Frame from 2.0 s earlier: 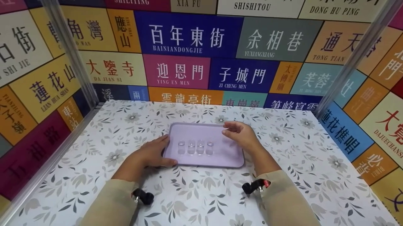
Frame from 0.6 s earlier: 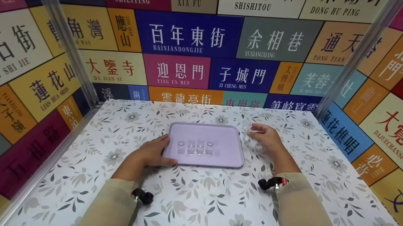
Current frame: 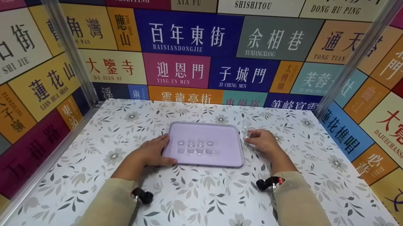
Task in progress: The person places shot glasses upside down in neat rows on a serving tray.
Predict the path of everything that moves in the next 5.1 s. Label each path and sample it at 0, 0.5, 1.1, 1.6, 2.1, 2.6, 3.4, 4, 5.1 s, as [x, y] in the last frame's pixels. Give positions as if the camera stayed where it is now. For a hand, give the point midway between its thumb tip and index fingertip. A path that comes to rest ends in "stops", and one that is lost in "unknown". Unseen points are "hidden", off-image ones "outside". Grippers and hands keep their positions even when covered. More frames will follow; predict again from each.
clear shot glass: [246, 136] [246, 136] [245, 133] [243, 129] [235, 127] [229, 125] [224, 125] [220, 128] [219, 146]
right hand: [249, 133] [250, 132] [249, 128] [246, 123] [236, 123] [234, 121] [226, 121] [222, 123] [222, 142]

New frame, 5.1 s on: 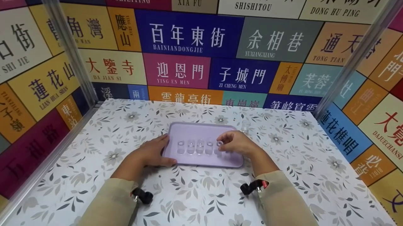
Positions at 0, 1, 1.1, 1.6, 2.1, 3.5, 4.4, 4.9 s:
right hand: [222, 143] [235, 131] [237, 130] [246, 125] [254, 122] [247, 126] stops

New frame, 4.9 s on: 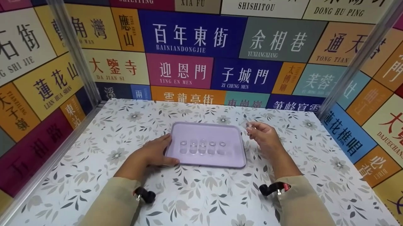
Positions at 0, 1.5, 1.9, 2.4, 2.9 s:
clear shot glass: [248, 127] [239, 130] [236, 135] [233, 144] [232, 148]
right hand: [251, 124] [245, 123] [238, 131] [236, 140] [235, 143]

